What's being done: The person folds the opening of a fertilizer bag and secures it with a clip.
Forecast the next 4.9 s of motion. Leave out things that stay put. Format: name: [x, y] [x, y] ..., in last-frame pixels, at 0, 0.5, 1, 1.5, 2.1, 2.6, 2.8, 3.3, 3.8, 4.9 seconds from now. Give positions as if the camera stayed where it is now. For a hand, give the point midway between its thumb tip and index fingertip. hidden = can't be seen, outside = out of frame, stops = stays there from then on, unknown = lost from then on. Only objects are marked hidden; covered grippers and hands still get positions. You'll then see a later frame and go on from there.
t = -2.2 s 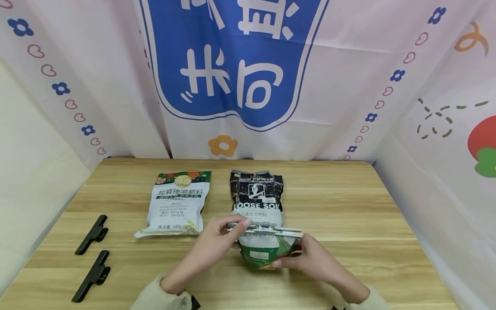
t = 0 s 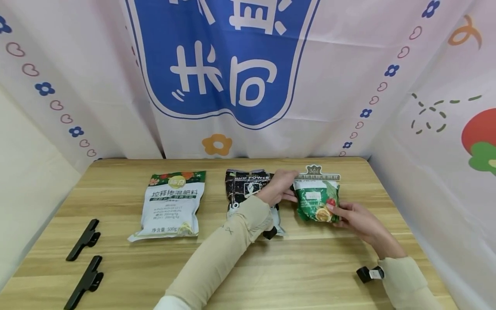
black and white Loose Soil bag: [245, 191] [245, 191] [245, 191] [245, 191] [245, 191] [245, 191] [245, 191] [245, 191] [245, 191] [253, 206]
left hand: [288, 173] [292, 178] [294, 182] [293, 182] [294, 182] [274, 167] [260, 162] [228, 165] [217, 172] [222, 185]
right hand: [319, 208] [327, 205] [330, 204] [330, 203] [341, 204] [338, 197] [328, 197] [291, 205] [276, 212] [266, 214]

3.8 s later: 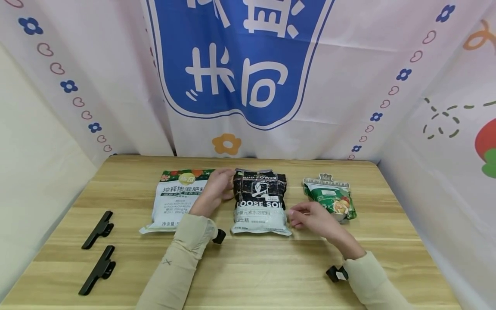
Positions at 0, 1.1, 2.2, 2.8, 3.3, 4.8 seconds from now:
black and white Loose Soil bag: [260, 201] [260, 202] [261, 201] [262, 201] [263, 202] [258, 222]
left hand: [226, 170] [230, 184] [234, 188] [238, 185] [237, 186] [227, 220]
right hand: [282, 212] [272, 214] [272, 213] [272, 220] [274, 225] [268, 238]

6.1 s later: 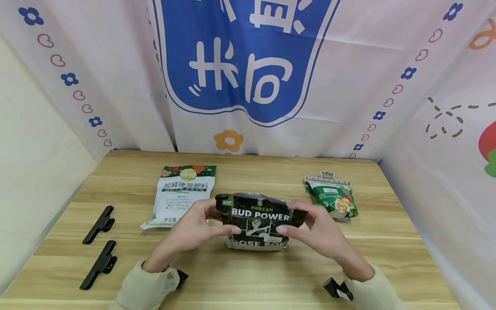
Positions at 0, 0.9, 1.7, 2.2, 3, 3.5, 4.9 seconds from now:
black and white Loose Soil bag: [258, 223] [259, 220] [259, 219] [258, 220] [258, 225] [258, 231] [257, 236]
left hand: [231, 222] [235, 216] [231, 216] [232, 195] [243, 217] [240, 226] [232, 230]
right hand: [274, 219] [273, 220] [281, 219] [275, 202] [271, 224] [272, 223] [275, 230]

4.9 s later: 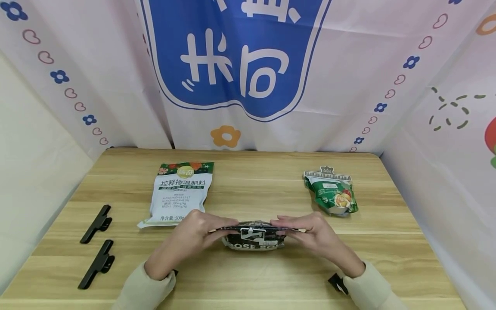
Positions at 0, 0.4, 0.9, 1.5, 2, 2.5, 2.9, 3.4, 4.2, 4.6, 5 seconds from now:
left hand: [229, 229] [228, 231] [229, 228] [207, 217] [162, 203] [117, 200] [107, 207] [105, 215] [102, 224] [101, 226] [100, 229]

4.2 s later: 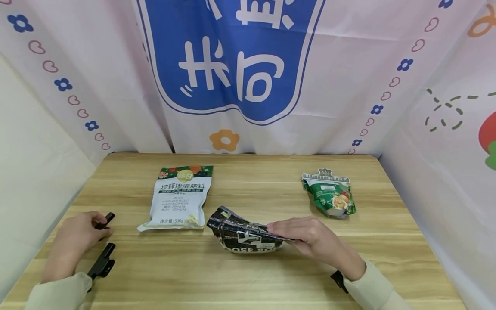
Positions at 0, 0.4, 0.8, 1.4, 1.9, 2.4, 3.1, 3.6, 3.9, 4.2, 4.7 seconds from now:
black bag clip: [101, 225] [100, 226] [99, 229] [95, 224] [95, 212] [110, 203] [135, 198] [151, 196] [166, 199] [184, 201] [206, 211]
left hand: [103, 227] [102, 229] [101, 232] [90, 224] [94, 208] [109, 200] [136, 196] [153, 196] [167, 200] [180, 202] [200, 212]

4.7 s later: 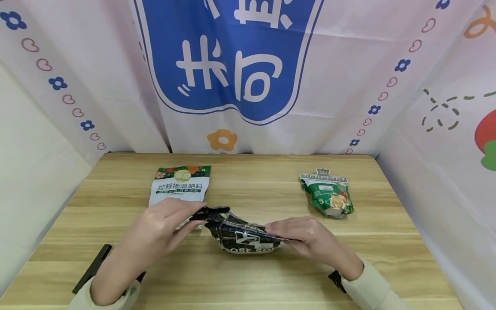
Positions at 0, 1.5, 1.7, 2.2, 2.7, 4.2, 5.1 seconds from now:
black and white Loose Soil bag: [246, 235] [253, 236] stops
black bag clip: [205, 213] [241, 237] [242, 238] [244, 236] [250, 232] [245, 232] [243, 225]
left hand: [198, 213] [235, 236] [234, 235] [233, 233] [240, 231] [242, 233] [228, 225]

